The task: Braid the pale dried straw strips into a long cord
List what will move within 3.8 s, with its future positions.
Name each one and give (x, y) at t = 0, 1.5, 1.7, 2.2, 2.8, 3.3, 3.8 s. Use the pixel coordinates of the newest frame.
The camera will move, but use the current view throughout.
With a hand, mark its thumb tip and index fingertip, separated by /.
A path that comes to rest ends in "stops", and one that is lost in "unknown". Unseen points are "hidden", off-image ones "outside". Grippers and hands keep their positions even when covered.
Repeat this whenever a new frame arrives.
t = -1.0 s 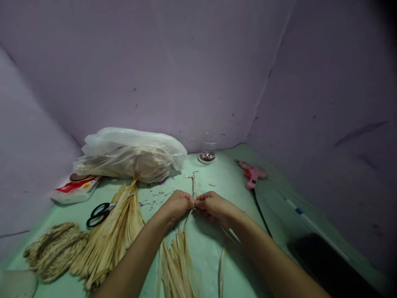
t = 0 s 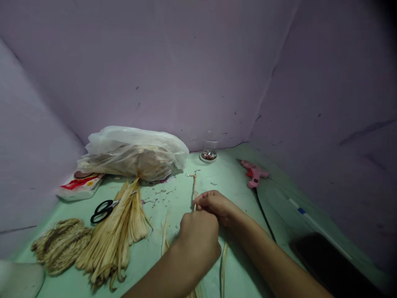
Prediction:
left hand: (219, 236)/(219, 234) (195, 207)/(195, 211) (197, 207)/(195, 209) (194, 208)/(195, 207) (195, 205)/(196, 207) (196, 209)/(193, 209) (193, 205)/(188, 206)
right hand: (197, 204)/(196, 205) (205, 206)/(200, 206) (205, 208)/(203, 208) (192, 233)/(190, 230) (198, 203)/(196, 209) (202, 204)/(202, 205) (192, 209)/(196, 209)

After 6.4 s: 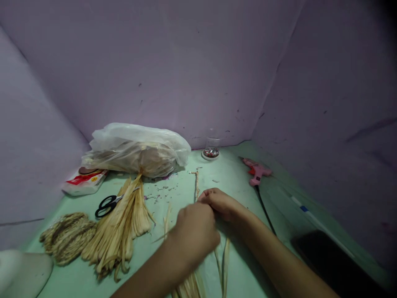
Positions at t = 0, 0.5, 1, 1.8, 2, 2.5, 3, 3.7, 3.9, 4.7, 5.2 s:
left hand: (209, 220)/(209, 220) (201, 206)/(205, 206) (198, 205)/(197, 205) unknown
right hand: (201, 205)/(199, 204) (203, 204)/(202, 206) (204, 206)/(202, 205) (205, 209)/(204, 208) (198, 214)/(195, 216) (205, 196)/(203, 200) (202, 206)/(201, 207) (204, 210)/(203, 210) (204, 209)/(202, 210) (201, 207)/(203, 208) (200, 207)/(203, 208)

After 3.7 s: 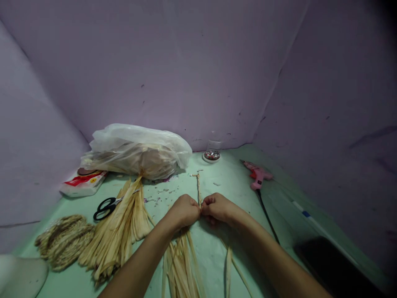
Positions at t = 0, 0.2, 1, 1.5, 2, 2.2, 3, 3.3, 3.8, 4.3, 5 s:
pale straw strip: hidden hidden hidden hidden hidden hidden hidden (195, 260) (194, 259) (133, 291) (137, 285)
left hand: (196, 216)/(197, 218) (197, 216)/(199, 219) (188, 210)/(191, 213) (185, 204)/(180, 209) (199, 221)/(202, 226) (199, 223)/(198, 227) (187, 228)/(183, 227) (188, 222)/(187, 224) (182, 199)/(178, 203) (158, 232)/(158, 235) (171, 242)/(171, 242)

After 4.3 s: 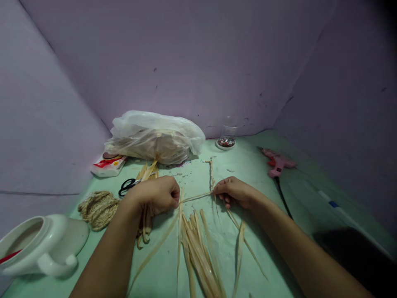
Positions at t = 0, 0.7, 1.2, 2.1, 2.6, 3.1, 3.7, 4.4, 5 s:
pale straw strip: hidden hidden hidden (196, 242) (191, 224) (171, 207) (219, 230) (224, 232) (227, 232)
left hand: (173, 207)/(173, 210) (185, 218)/(184, 218) (186, 212)/(186, 214) (192, 208)/(186, 209) (179, 183)/(178, 187) (147, 166)/(144, 174) (212, 193)/(212, 196) (212, 191)/(210, 197) (210, 194)/(209, 201)

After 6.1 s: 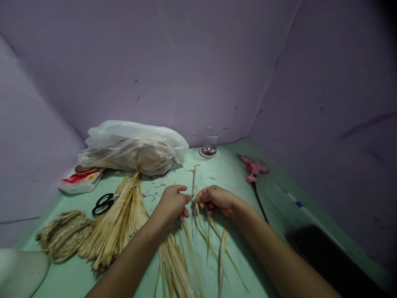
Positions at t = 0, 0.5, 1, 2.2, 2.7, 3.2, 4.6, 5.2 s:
left hand: (191, 197)/(191, 190) (198, 207)/(200, 204) (198, 206)/(200, 202) (197, 203)/(199, 209) (197, 204)/(197, 208) (198, 203)/(198, 207) (196, 211)/(196, 212) (193, 198)/(193, 191)
right hand: (199, 201)/(198, 202) (198, 205)/(197, 206) (199, 205)/(197, 206) (206, 204)/(205, 206) (202, 217)/(199, 214) (212, 192)/(208, 194) (200, 205)/(197, 207) (201, 204)/(203, 206)

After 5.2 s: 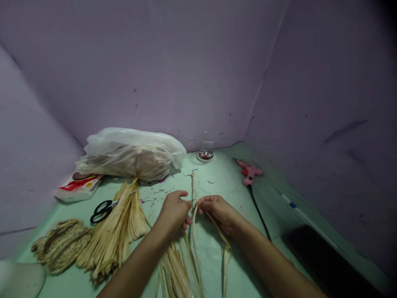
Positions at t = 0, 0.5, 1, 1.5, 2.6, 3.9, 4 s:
left hand: (191, 203)/(191, 195) (188, 202)/(187, 193) (196, 210)/(195, 212) (194, 213)/(195, 216) (198, 211)/(197, 213) (204, 231)/(204, 228) (208, 230)/(207, 232)
right hand: (199, 208)/(200, 211) (198, 207)/(199, 211) (197, 207)/(198, 213) (201, 212)/(198, 213) (205, 221)/(204, 226) (200, 211)/(197, 211) (199, 211)/(198, 211)

